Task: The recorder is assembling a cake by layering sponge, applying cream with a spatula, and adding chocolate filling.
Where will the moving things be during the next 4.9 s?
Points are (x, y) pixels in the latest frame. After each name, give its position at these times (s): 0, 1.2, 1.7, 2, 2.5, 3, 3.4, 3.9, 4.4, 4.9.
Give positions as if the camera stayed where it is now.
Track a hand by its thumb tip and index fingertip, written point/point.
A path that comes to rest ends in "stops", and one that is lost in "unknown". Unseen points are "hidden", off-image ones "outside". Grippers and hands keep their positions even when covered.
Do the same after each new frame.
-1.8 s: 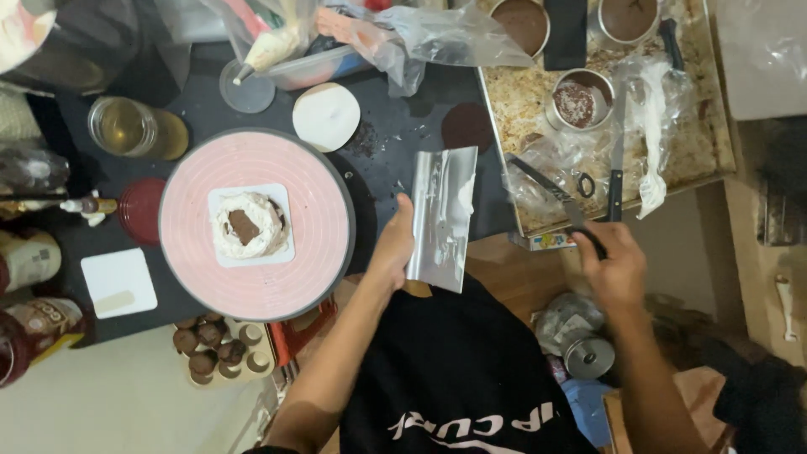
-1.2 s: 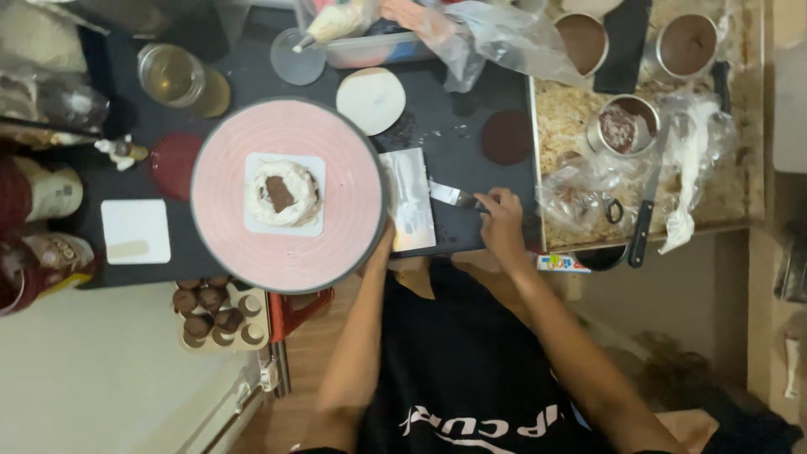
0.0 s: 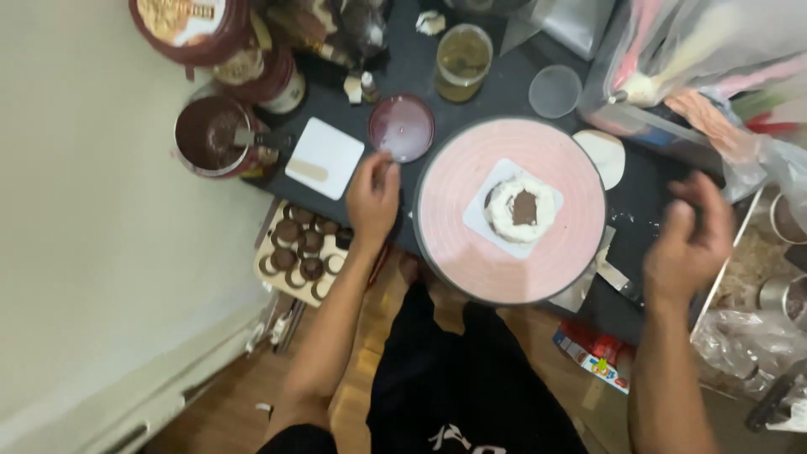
clear jar of syrup: (463, 62) (463, 62) (463, 62) (463, 62) (445, 61) (440, 62) (447, 90) (457, 125) (455, 129) (461, 141)
metal spoon: hidden (477, 60) (477, 58) (479, 66) (479, 79) (472, 86) (488, 117) (544, 204) (551, 229) (495, 169)
left hand: (396, 167)/(386, 154) (408, 128)/(366, 86) (370, 178)/(340, 151) (443, 100)/(398, 32) (455, 95)/(427, 28) (448, 93)/(421, 26) (454, 124)/(424, 44) (469, 160)/(436, 80) (470, 163)/(437, 83) (477, 175)/(446, 91)
right hand: (677, 202)/(694, 177) (464, 73)/(470, 68) (475, 53)/(484, 41) (480, 47)/(501, 44) (480, 55)/(491, 62) (494, 71)/(495, 90) (522, 108)/(518, 127) (590, 218)/(579, 231) (590, 250)/(594, 252) (530, 182)/(529, 191)

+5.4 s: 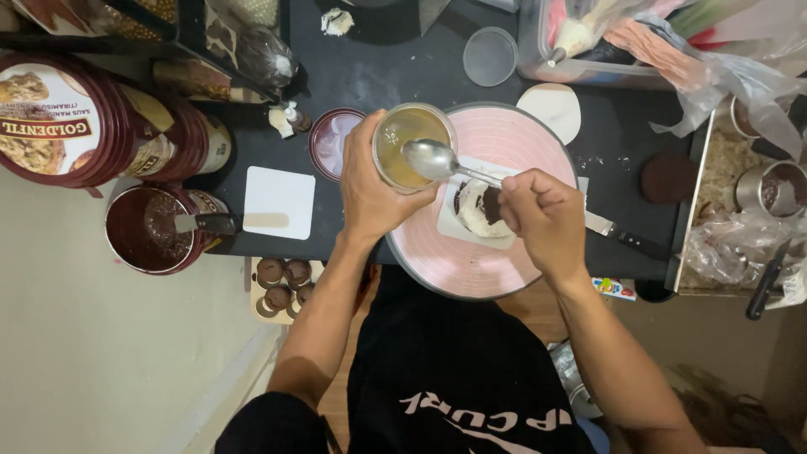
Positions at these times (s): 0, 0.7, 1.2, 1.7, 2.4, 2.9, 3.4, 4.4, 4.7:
clear jar of syrup: (414, 148) (389, 116) (373, 78) (371, 70) stops
metal spoon: (456, 169) (542, 221) (418, 77) (378, 64) (378, 64) hidden hidden hidden hidden
open maroon and yellow tub of chocolate filling: (159, 227) (159, 227) (159, 227) (159, 227) (159, 227) (184, 214) (235, 274) (385, 282) (389, 299)
large black-handled offset spatula: (193, 223) (193, 223) (193, 223) (193, 223) (193, 223) (193, 223) (193, 223) (465, 280) (587, 297)
left hand: (439, 184)/(379, 112) (417, 147)/(350, 84) (402, 107)/(339, 57) (400, 94)/(334, 51) (242, 264)/(200, 283) (240, 218)/(178, 245) (296, 314)/(254, 277) (285, 314)/(320, 253) (293, 341)/(333, 240)
right hand: (508, 181)/(503, 203) (576, 250)/(579, 252) (440, 86)/(445, 100) (468, 201)/(462, 186) (358, 249)/(349, 235) (264, 242)/(265, 217) (291, 286)/(281, 220) (573, 327)/(522, 287) (659, 338)/(627, 288)

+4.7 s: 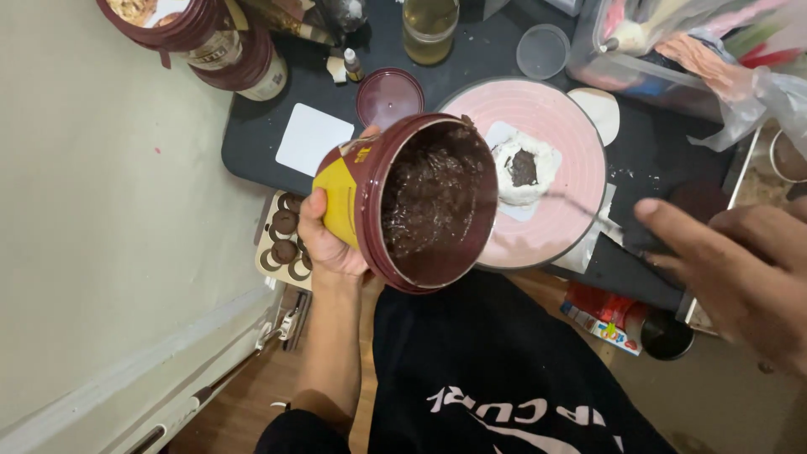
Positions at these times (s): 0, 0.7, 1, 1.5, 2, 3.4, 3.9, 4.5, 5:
open maroon and yellow tub of chocolate filling: (409, 202) (427, 205) (432, 192) (446, 182) (449, 196) (416, 167) stops
large black-handled offset spatula: (599, 222) (544, 257) (567, 257) (594, 235) (589, 262) (591, 218) (588, 215) (588, 214) (596, 210)
left hand: (319, 194)/(371, 132) (348, 188)/(395, 126) (356, 172)/(403, 120) (379, 165)/(416, 115) (384, 172)/(425, 116) (348, 156)/(379, 112) (350, 156)/(385, 113) stops
right hand: (662, 270)/(640, 206) (593, 280)/(574, 259) (617, 280)/(594, 263) (641, 277)/(636, 247) (632, 288)/(632, 262) (620, 276)/(625, 255) (615, 273)/(621, 253) (614, 270)/(620, 251) (625, 271)/(632, 250)

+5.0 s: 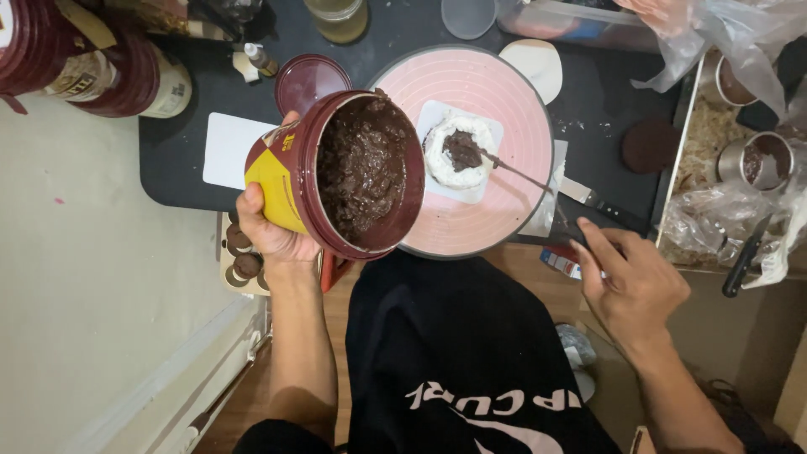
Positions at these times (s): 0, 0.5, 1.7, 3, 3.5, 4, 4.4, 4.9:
open maroon and yellow tub of chocolate filling: (338, 174) (339, 177) (351, 213) (232, 218) (146, 233) (121, 190) (94, 162) (94, 162)
large black-handled offset spatula: (542, 187) (551, 183) (510, 246) (540, 180) (560, 172) (535, 181) (532, 182) (527, 193)
left hand: (252, 185)/(292, 120) (256, 189)/(300, 127) (289, 207)/(320, 126) (178, 224)/(223, 178) (166, 248)/(181, 214) (137, 217)/(166, 203) (140, 215)/(160, 207) (305, 174)/(310, 170)
right hand: (581, 244)/(585, 223) (591, 236)/(592, 212) (571, 286)/(572, 253) (592, 237)/(592, 218) (609, 230)/(615, 212) (583, 239)/(588, 214) (577, 240)/(577, 222) (570, 238)/(568, 215)

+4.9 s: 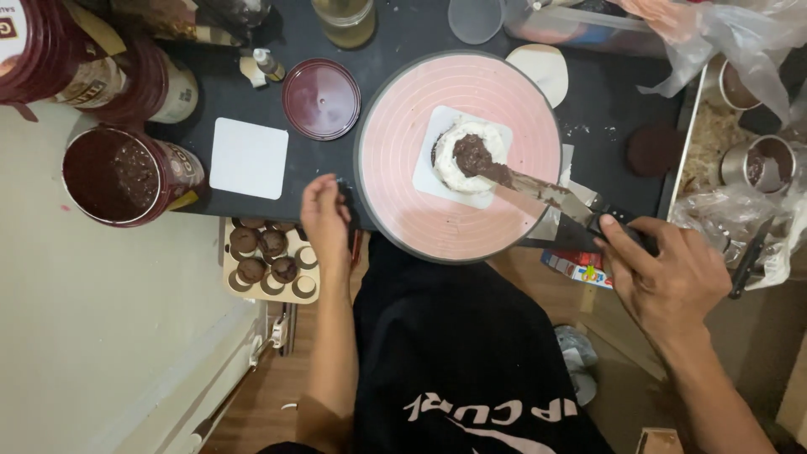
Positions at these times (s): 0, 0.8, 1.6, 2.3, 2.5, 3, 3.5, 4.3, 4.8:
large black-handled offset spatula: (561, 199) (576, 179) (563, 189) (557, 195) (569, 195) (577, 186) (567, 173) (549, 178) (206, 151)
left hand: (331, 182)/(335, 177) (356, 185)/(344, 157) (358, 180)/(346, 155) (355, 179)/(345, 152) (356, 180)/(344, 151) (358, 178)/(346, 160) (356, 180)/(347, 165) (350, 184)/(345, 164) (252, 235)/(235, 224)
right hand: (605, 243)/(605, 221) (638, 211)/(624, 201) (608, 219)/(602, 204) (607, 231)/(601, 213) (617, 230)/(612, 209) (628, 230)/(623, 211) (618, 215)/(614, 199) (609, 229)/(608, 210) (283, 157)/(233, 146)

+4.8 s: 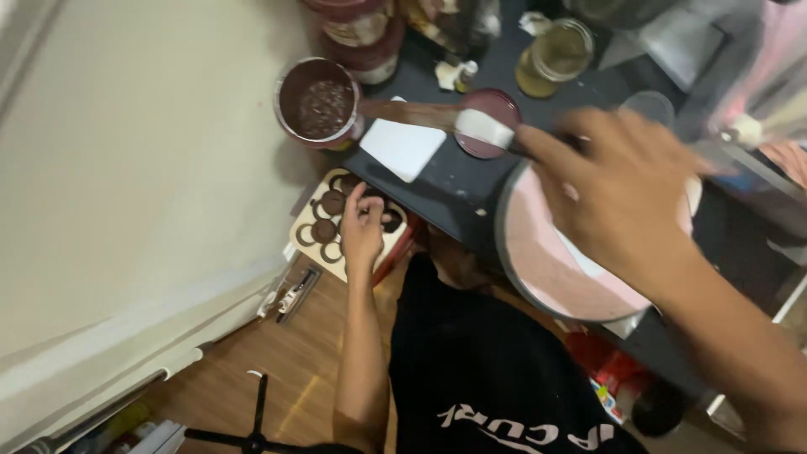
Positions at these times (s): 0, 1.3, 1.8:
large black-handled offset spatula: (477, 126) (364, 142) hidden
left hand: (378, 201)/(364, 184) (512, 202)/(502, 176) (461, 219)/(438, 190)
right hand: (543, 160)/(523, 135) (745, 411)/(723, 411) (731, 318)/(785, 288)

